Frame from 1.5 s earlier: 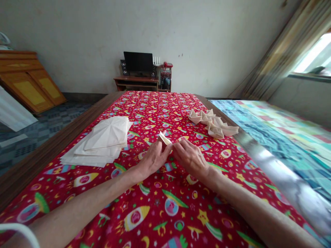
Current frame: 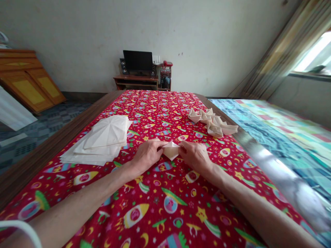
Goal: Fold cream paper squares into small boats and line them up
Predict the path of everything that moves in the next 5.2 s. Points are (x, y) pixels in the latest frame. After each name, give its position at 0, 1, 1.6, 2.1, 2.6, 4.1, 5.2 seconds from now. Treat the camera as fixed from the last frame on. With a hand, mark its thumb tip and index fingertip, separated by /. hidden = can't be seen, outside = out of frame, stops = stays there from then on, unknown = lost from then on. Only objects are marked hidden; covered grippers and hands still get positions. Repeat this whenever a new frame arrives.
left hand: (164, 148)/(170, 145) (162, 151)/(170, 145) (163, 156)/(168, 154) (163, 158)/(170, 158) (161, 161)/(169, 162) (164, 153)/(166, 153) (161, 148)/(159, 152)
right hand: (181, 147)/(182, 150) (179, 153)/(176, 153) (178, 155)/(174, 153) (178, 156)/(176, 156) (178, 158)/(174, 157) (177, 154)/(173, 155) (177, 148)/(181, 152)

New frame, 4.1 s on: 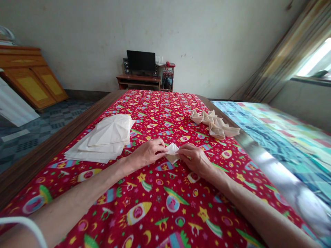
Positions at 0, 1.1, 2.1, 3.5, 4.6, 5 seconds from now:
folded cream paper: (172, 153) (172, 153) (173, 154) (171, 153) (175, 152) (174, 145)
left hand: (166, 153)/(168, 153) (164, 148)/(161, 152) (172, 149)/(163, 149) (164, 149)/(159, 147) (170, 151)/(166, 153) (172, 147)/(169, 142)
right hand: (179, 154)/(175, 155) (179, 148)/(183, 152) (177, 148)/(182, 151) (185, 158)/(170, 152) (177, 151)/(175, 140) (181, 144)/(181, 144)

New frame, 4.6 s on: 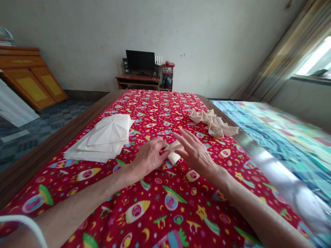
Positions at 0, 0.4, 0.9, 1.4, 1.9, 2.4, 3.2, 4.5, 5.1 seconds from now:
folded cream paper: (174, 152) (173, 144) (173, 155) (172, 156) (171, 156) (171, 152) stops
left hand: (169, 151)/(165, 153) (171, 146)/(168, 142) (166, 156)/(172, 154) (165, 161)/(169, 161) (166, 164)/(170, 167) (165, 158)/(168, 157) (165, 151)/(163, 155) (172, 166)/(177, 153) (168, 165)/(174, 153)
right hand: (176, 150)/(174, 139) (180, 143)/(179, 143) (179, 149)/(173, 148) (179, 158)/(179, 160) (175, 168)/(174, 162) (180, 159)/(177, 159) (179, 150)/(182, 154) (178, 150)/(182, 153) (190, 170)/(173, 154)

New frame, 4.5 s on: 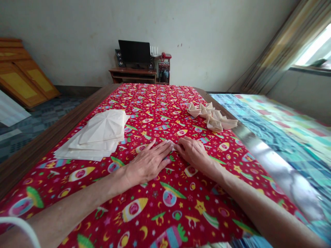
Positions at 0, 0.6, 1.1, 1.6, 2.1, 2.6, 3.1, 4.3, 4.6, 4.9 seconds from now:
folded cream paper: (171, 145) (170, 145) (169, 146) (166, 145) (165, 144) (164, 142) (167, 142) (169, 150) stops
left hand: (170, 161)/(175, 148) (166, 161)/(172, 148) (159, 154)/(164, 149) (156, 148)/(164, 145) (156, 146)/(164, 143) (166, 144)/(166, 132) (165, 147)/(171, 140) (165, 153)/(165, 151) (165, 156)/(166, 154) (163, 156)/(167, 155)
right hand: (176, 145)/(180, 148) (188, 165)/(171, 149) (181, 156)/(174, 153) (172, 147)/(175, 150) (173, 147)/(174, 148) (169, 147)/(170, 149) (170, 146)/(171, 144) (175, 154)/(170, 150) (176, 154)/(172, 151) (178, 156)/(172, 155)

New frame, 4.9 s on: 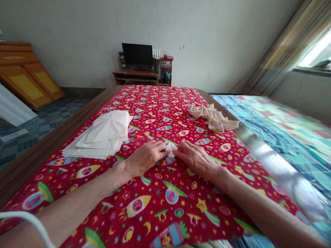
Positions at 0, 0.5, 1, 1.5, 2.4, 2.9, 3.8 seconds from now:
left hand: (165, 156)/(169, 155) (161, 158)/(173, 161) (167, 155)/(170, 153) (168, 147)/(164, 151) (169, 147)/(162, 149) (166, 148)/(161, 148) (162, 144)/(160, 148)
right hand: (180, 156)/(174, 155) (179, 158)/(173, 154) (177, 155)/(175, 156) (176, 149)/(178, 152) (172, 148)/(179, 150) (173, 147)/(178, 149) (171, 151)/(171, 155)

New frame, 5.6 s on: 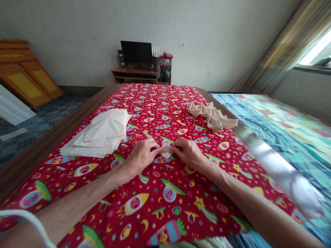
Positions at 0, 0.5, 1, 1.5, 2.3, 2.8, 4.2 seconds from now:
folded cream paper: (166, 151) (166, 151) (166, 151) (166, 150) (168, 151) (168, 141) (174, 144)
left hand: (162, 148)/(160, 153) (163, 148)/(158, 151) (161, 149)/(156, 151) (162, 149)/(158, 148) (168, 145)/(169, 146) (158, 134)/(158, 136) (162, 154)/(173, 144)
right hand: (172, 149)/(171, 150) (170, 147)/(173, 150) (170, 148)/(174, 149) (170, 150)/(173, 149) (169, 146)/(171, 149) (176, 139)/(176, 143) (181, 140)/(181, 143)

